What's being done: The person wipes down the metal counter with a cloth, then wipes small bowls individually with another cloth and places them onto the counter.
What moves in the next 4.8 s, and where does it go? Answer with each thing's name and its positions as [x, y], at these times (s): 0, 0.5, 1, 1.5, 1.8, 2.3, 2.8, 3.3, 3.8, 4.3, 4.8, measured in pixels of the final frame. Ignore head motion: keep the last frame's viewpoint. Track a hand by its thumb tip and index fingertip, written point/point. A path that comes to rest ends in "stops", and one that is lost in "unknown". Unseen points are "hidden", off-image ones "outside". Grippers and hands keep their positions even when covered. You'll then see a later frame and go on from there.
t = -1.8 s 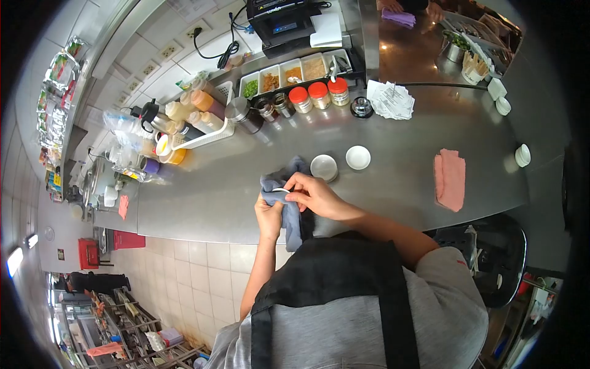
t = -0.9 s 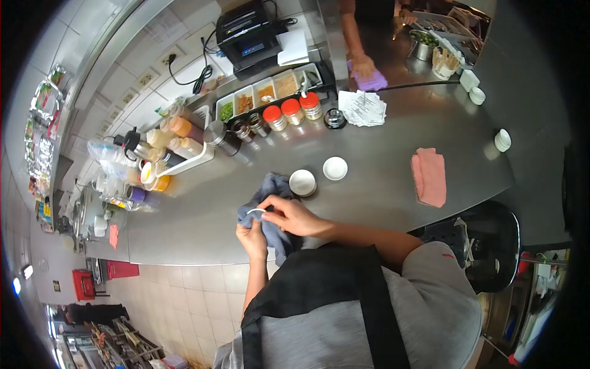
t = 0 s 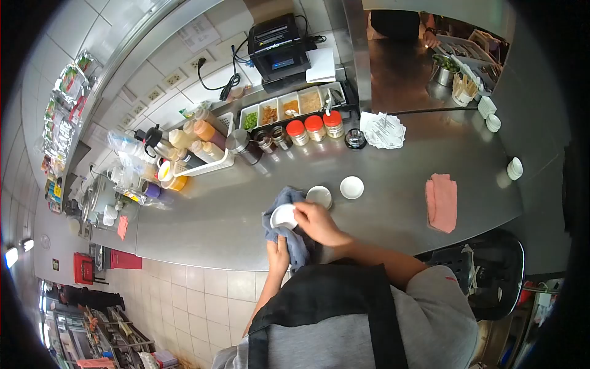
blue-gray cloth: [291, 231] [250, 226] [279, 225] [281, 227] [282, 229] [282, 228] [286, 228] [288, 231] [282, 230] [258, 224] [273, 220]
small white bowl: [284, 218] [285, 210] [277, 215] [275, 214] [274, 217] [269, 217] [276, 215] [271, 217] [330, 186] [349, 187] [349, 187]
small white bowl: [319, 196] [319, 196] [319, 196] [319, 196] [319, 196] [319, 196] [319, 196] [319, 196] [319, 196] [319, 196] [303, 209]
left hand: [277, 235]/[278, 227] [253, 222]/[252, 209] [265, 218]/[268, 216] [277, 226]/[273, 217] [267, 222]/[270, 218] [265, 231]/[268, 227] [276, 226]/[277, 217] [268, 229]/[273, 225] [260, 235]/[259, 227] [235, 236]/[237, 225] [292, 238]/[285, 222]
right hand: [295, 212]/[297, 211] [296, 200]/[294, 196] [286, 220]/[279, 214] [288, 214]/[285, 215] [284, 225]/[278, 213] [283, 223]/[276, 212] [288, 219]/[287, 220] [290, 226]/[285, 220] [340, 185]/[340, 182] [330, 190]/[332, 179] [311, 201]/[310, 197]

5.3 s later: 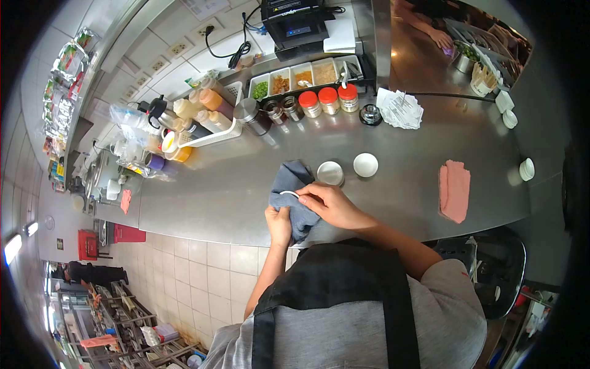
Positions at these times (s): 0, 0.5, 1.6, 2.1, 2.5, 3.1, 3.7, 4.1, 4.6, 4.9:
blue-gray cloth: [293, 200] [292, 198] [293, 200] [291, 196] [289, 196] [300, 204] [297, 197] [266, 207] [280, 203] [288, 202]
small white bowl: [289, 196] [290, 195] [288, 194] [288, 194] [281, 201] [296, 194] [304, 199] [369, 160] [365, 165] [365, 165]
left hand: [287, 205]/[290, 198] [292, 208]/[285, 192] [283, 203]/[286, 194] [291, 205]/[280, 192] [277, 204]/[280, 198] [290, 204]/[287, 199] [288, 209]/[293, 209] [226, 219]/[230, 209] [258, 208]/[272, 198] [287, 206]/[291, 198]
right hand: [304, 199]/[298, 194] [306, 208]/[295, 192] [302, 198]/[295, 189] [302, 204]/[301, 195] [299, 217]/[294, 209] [304, 199]/[295, 184] [312, 198]/[311, 192] [370, 153]/[378, 156] [335, 171]/[341, 165] [332, 171]/[334, 168]

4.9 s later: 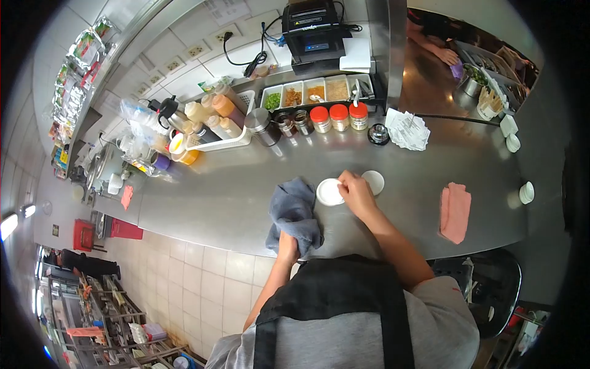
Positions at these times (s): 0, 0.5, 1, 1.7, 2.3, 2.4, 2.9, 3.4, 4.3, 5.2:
blue-gray cloth: [293, 214] [295, 218] [296, 225] [298, 212] [306, 218] [311, 220] [299, 211] [292, 214] [299, 219] [295, 221]
small white bowl: [330, 192] [288, 210] [288, 215] [288, 194] [305, 195] [311, 194] [288, 194] [279, 198] [290, 205] [358, 176]
left hand: [293, 218]/[297, 210] [279, 209]/[283, 205] [287, 221]/[284, 212] [284, 204]/[280, 193] [294, 196]/[295, 193] [301, 197]/[301, 192] [285, 197]/[280, 183] [269, 203]/[266, 189] [280, 216]/[280, 200] [262, 219]/[269, 210]
right hand: [338, 187]/[341, 184] [306, 217]/[300, 211] [306, 217]/[308, 222] [308, 208]/[310, 201] [316, 205]/[321, 206] [321, 198]/[325, 200] [310, 202]/[312, 209] [309, 201]/[310, 198] [304, 212]/[298, 196] [369, 173]/[366, 164]

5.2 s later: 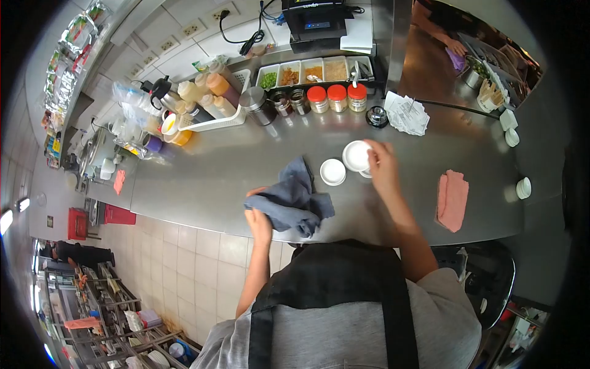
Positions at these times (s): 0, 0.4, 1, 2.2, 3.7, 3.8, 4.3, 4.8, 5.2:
blue-gray cloth: [290, 201] [276, 198] [287, 199] [293, 197] [299, 191] [293, 200] [295, 204] [239, 220] [263, 215]
small white bowl: [358, 156] [369, 164] [368, 166] [368, 166] [368, 166] [368, 166] [368, 166] hidden hidden
small white bowl: [333, 172] [333, 172] [327, 168] [269, 181] [271, 180] [277, 182] [286, 189] [370, 164] [369, 165]
left hand: [256, 199]/[264, 190] [235, 199]/[241, 187] [254, 203]/[266, 191] [269, 198]/[257, 181] [276, 182]/[269, 175] [286, 184]/[280, 181] [277, 187]/[273, 187] [175, 226]/[185, 207] [259, 186]/[258, 186]
right hand: [367, 154]/[365, 144] [365, 160]/[369, 148] [334, 164]/[336, 160] [310, 183]/[314, 177] [309, 166]/[306, 155] [291, 182]/[288, 172] [298, 190]/[295, 176] [379, 157]/[382, 147] [337, 169]/[338, 163]

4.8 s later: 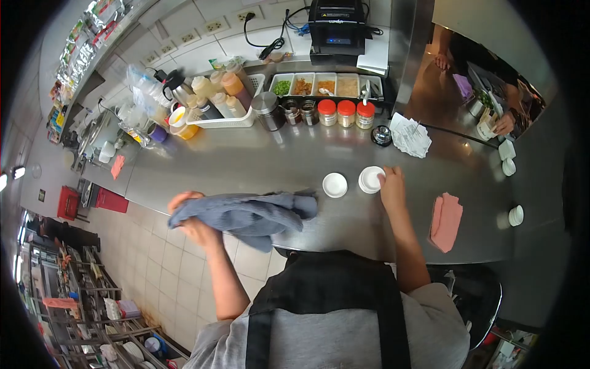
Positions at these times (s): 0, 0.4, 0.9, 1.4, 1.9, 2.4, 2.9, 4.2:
blue-gray cloth: [244, 216] [267, 215] [271, 212] [273, 207] [280, 217] [290, 226] [289, 215] [303, 209]
small white bowl: [335, 184] [332, 186] [306, 192] [276, 197] [282, 195] [298, 209] [282, 197] [300, 192]
left hand: [180, 213]/[191, 196] [267, 185]/[265, 186] [287, 198]/[298, 191] [268, 185]/[267, 183] [271, 197]/[270, 189] [287, 202]/[285, 196] [284, 198]/[273, 179] [297, 207]/[297, 175]
right hand: [381, 173]/[384, 165] [338, 181]/[340, 175] [319, 186]/[323, 182] [296, 222]/[292, 201] [304, 220]/[300, 215] [312, 225]/[302, 215] [299, 200]/[292, 182] [319, 198]/[305, 177]

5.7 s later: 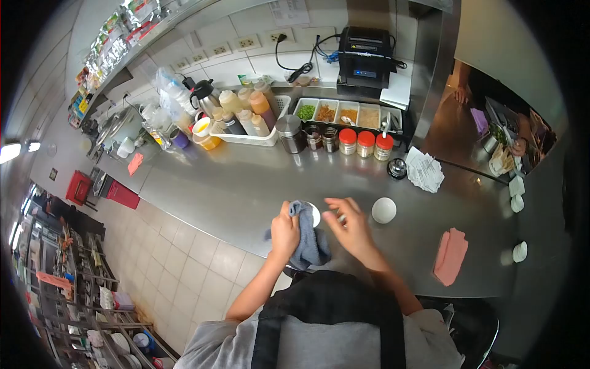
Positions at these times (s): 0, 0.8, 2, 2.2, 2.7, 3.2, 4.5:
blue-gray cloth: [305, 236] [313, 234] [317, 235] [304, 233] [315, 222] [312, 225] [313, 233]
small white bowl: [312, 215] [386, 210] stops
small white bowl: [348, 216] [348, 216] [318, 211] [297, 206] [294, 206] hidden [322, 218]
left hand: [296, 210]/[293, 208] [305, 238]/[299, 235] [315, 225]/[313, 208] [294, 209]/[296, 204] [290, 224]/[285, 198] [299, 211]/[312, 201] [311, 211]/[310, 213]
right hand: [330, 214]/[333, 200] [393, 204]/[400, 197] [323, 217]/[323, 209] [318, 228]/[317, 209] [350, 207]/[348, 197] [314, 225]/[316, 218] [323, 221]/[324, 210]

